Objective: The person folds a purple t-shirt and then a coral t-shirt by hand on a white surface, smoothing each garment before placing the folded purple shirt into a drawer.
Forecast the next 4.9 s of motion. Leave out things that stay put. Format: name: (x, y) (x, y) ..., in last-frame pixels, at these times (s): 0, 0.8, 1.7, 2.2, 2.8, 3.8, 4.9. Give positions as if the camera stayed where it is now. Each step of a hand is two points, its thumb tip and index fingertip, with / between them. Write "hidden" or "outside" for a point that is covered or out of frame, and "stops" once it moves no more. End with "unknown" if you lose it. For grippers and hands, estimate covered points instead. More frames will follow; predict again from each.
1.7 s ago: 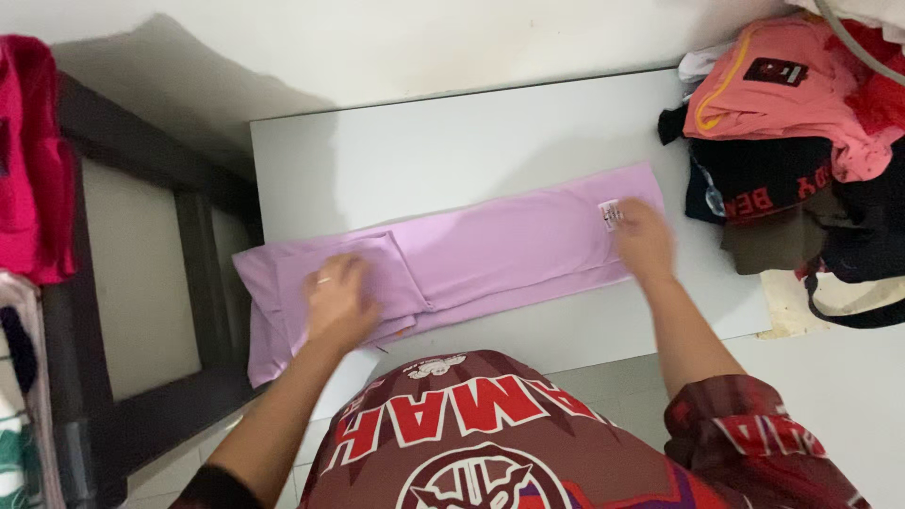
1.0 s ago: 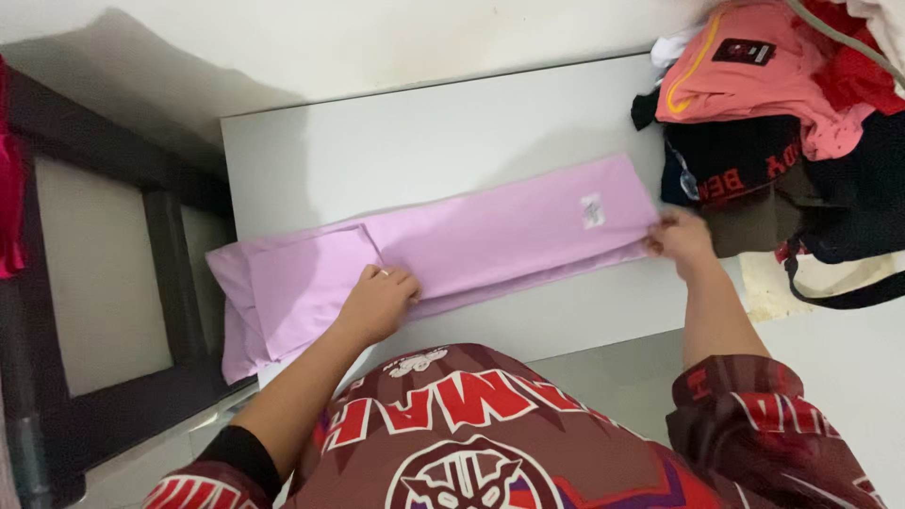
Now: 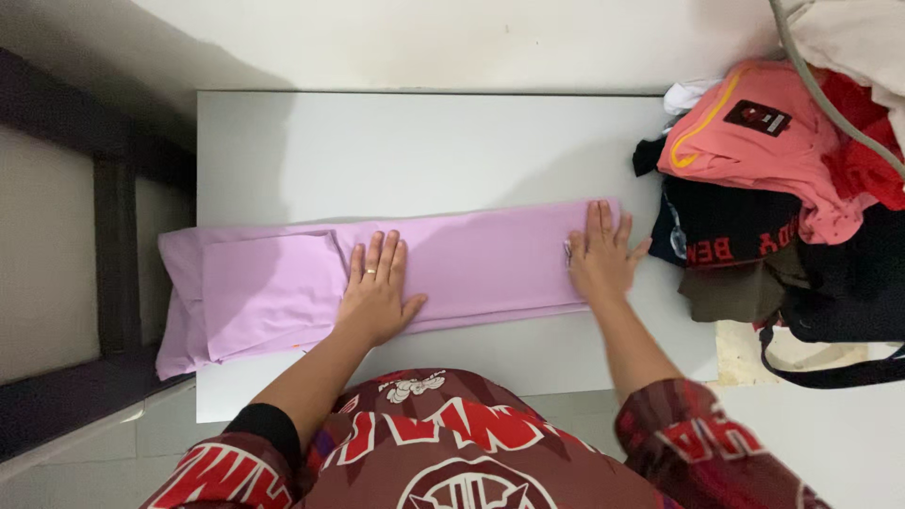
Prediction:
light purple t-shirt: (403, 276) (398, 281) (427, 288) (365, 280) (350, 279) (326, 282) (341, 286)
left hand: (425, 294)/(397, 240) (403, 281)/(377, 235) (332, 273)/(316, 245) (373, 251)/(379, 242) (278, 286)/(279, 267) (221, 284)/(182, 252) (277, 292)/(247, 250)
right hand: (574, 235)/(595, 205) (587, 247)/(618, 226) (616, 260)/(634, 240) (349, 353)/(336, 330) (405, 327)/(413, 306) (436, 340)/(416, 335) (426, 284)/(442, 259)

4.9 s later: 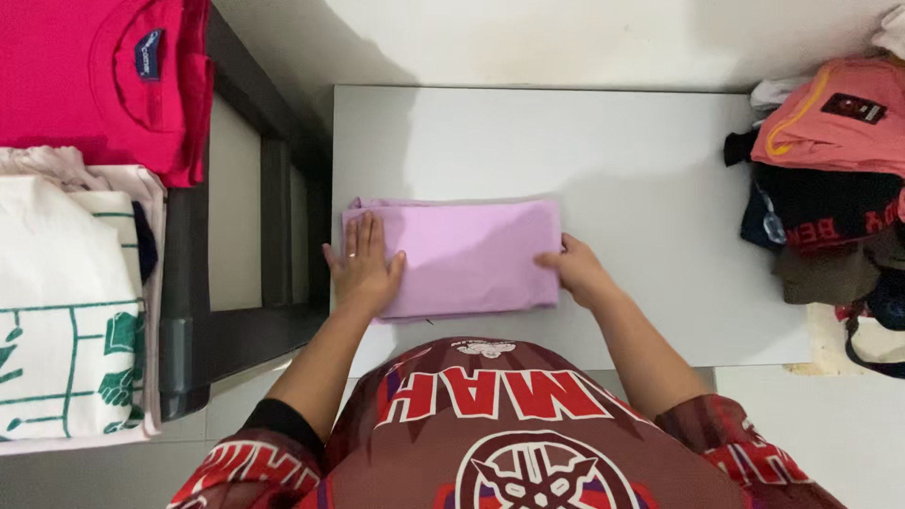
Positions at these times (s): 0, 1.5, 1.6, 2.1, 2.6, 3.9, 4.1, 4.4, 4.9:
light purple t-shirt: (455, 257) (470, 222) (471, 223) (474, 214) (475, 210) (451, 183) (401, 120) (252, 46) outside
left hand: (398, 259)/(373, 220) (373, 235)/(356, 221) (375, 230)/(359, 204) (404, 235)/(386, 194) (443, 219)/(432, 180) (371, 132)/(347, 83) (299, 35)/(275, 1) outside outside
right hand: (537, 259)/(546, 238) (613, 218)/(608, 208) (577, 217)/(583, 197) (516, 245)/(523, 206) (473, 221)/(477, 183) (540, 209)/(531, 190) (550, 169)/(527, 159) (536, 116)/(516, 97) outside

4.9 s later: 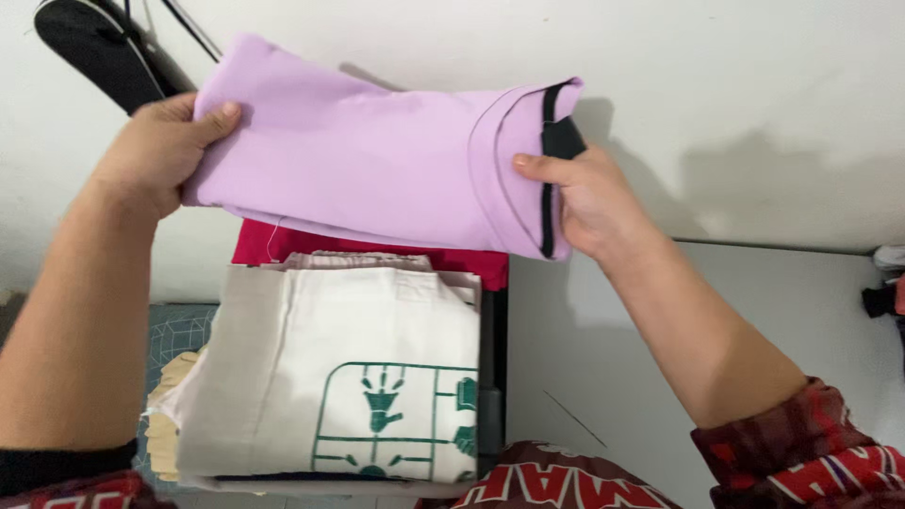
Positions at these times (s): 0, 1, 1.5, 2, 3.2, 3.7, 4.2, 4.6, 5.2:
light purple t-shirt: (385, 163) (369, 175) (375, 157) (374, 152) (375, 157) (309, 178) stops
coral t-shirt: (899, 294) (899, 294) (899, 294) (899, 294) (899, 294) (899, 294) (899, 294) (888, 295) (881, 239)
left hand: (238, 108)/(238, 113) (253, 127)/(240, 129) (252, 118)/(244, 123) (250, 101)/(249, 109) (348, 153)/(339, 109) (557, 268)/(563, 211) (732, 324)/(713, 277) (755, 317)/(716, 286) (704, 296)/(663, 281)
right hand: (520, 163)/(516, 135) (472, 160)/(474, 161) (476, 150)/(499, 145) (484, 145)/(496, 134) (478, 225)/(493, 171) (603, 291)/(601, 260) (735, 332)/(722, 316) (831, 305)/(834, 295) outside

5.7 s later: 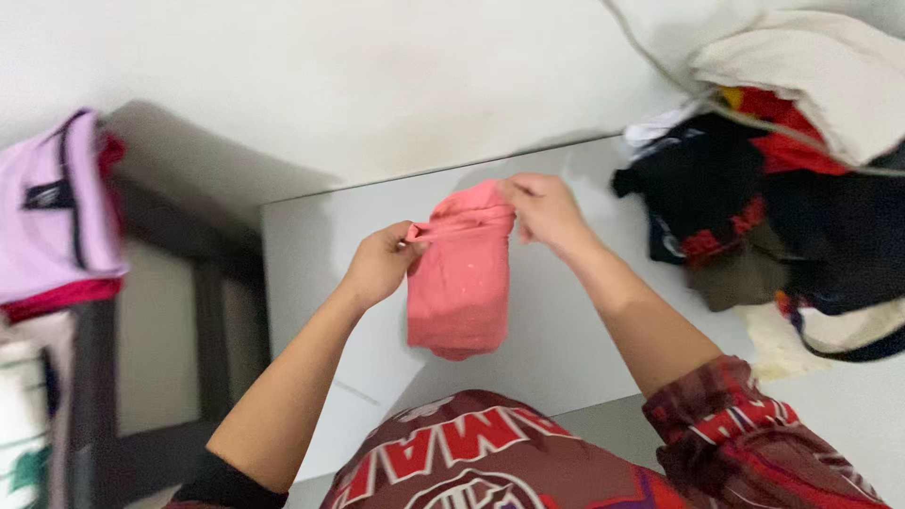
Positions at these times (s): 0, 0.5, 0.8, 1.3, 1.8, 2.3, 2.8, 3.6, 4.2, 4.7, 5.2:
coral t-shirt: (460, 276) (457, 232) (437, 295) (436, 316) (427, 307) (432, 294) (476, 240) (449, 172) (425, 242) (434, 247) (415, 213)
left hand: (419, 246)/(422, 247) (258, 335)/(262, 323) (292, 371)/(294, 354) (331, 376)/(315, 338) (283, 367)/(278, 349) (363, 364)/(357, 337) (297, 334)/(294, 322) (145, 166)/(145, 151) (273, 349)/(271, 327) (270, 308)/(290, 305) (244, 315)/(243, 311)
right hand: (503, 185)/(499, 198) (610, 206)/(597, 210) (589, 280)/(607, 269) (505, 296)/(519, 264) (539, 255)/(543, 251) (496, 249)/(495, 217) (587, 175)/(598, 169) (690, 152)/(696, 151) (604, 280)/(592, 271) (594, 262)/(606, 256) (613, 270)/(622, 265)

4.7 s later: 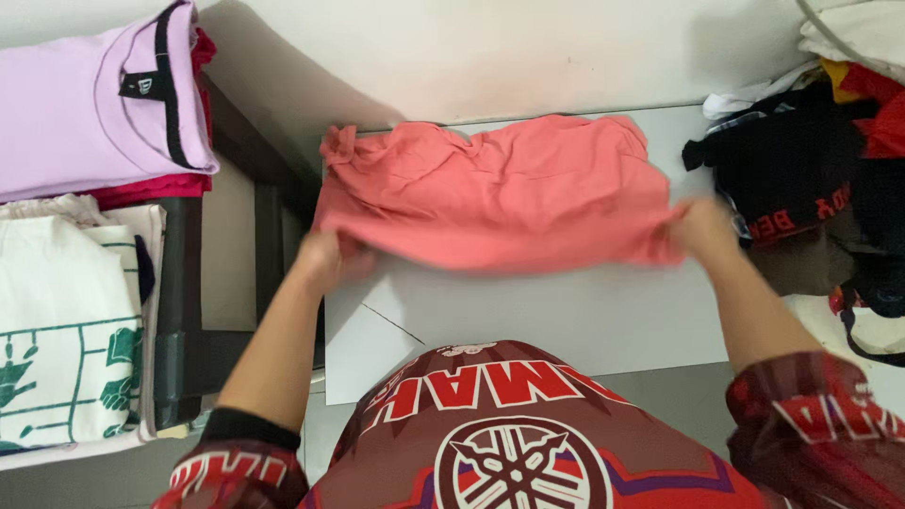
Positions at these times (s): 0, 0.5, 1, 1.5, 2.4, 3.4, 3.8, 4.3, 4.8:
coral t-shirt: (498, 195) (488, 156) (475, 198) (493, 216) (497, 228) (496, 237) (502, 236) (500, 250) (498, 256)
left hand: (336, 225)/(352, 227) (314, 226)/(311, 224) (323, 283)/(322, 274) (330, 320)/(325, 312) (371, 295)/(347, 266) (426, 306)/(401, 263) (418, 303)/(400, 255) (397, 329)/(365, 295) (449, 294)/(434, 256)
right hand: (661, 233)/(674, 229) (680, 243)/(691, 240) (606, 267)/(605, 245) (658, 307)/(659, 299) (647, 257)/(668, 231) (533, 267)/(542, 240) (580, 280)/(602, 250) (617, 306)/(634, 292) (528, 280)/(525, 250)

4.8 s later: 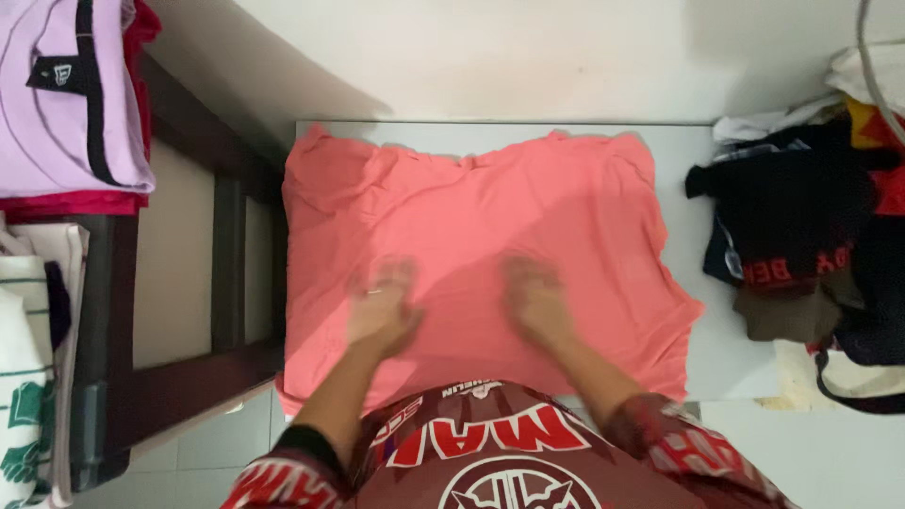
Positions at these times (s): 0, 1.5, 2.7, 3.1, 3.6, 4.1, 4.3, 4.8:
coral t-shirt: (478, 266) (488, 249) (484, 268) (487, 269) (486, 273) stops
left hand: (423, 304)/(410, 262) (399, 315)/(382, 272) (372, 325)/(349, 285) (453, 277)/(451, 236) (389, 275)/(373, 236) (343, 301)/(332, 267) (361, 300)/(344, 260) (428, 291)/(398, 243)
right hand: (508, 293)/(508, 261) (543, 275)/(556, 240) (594, 297)/(611, 266) (469, 290)/(466, 256) (554, 250)/(576, 218) (625, 273)/(647, 246) (627, 280)/(651, 256) (566, 259)/(581, 227)

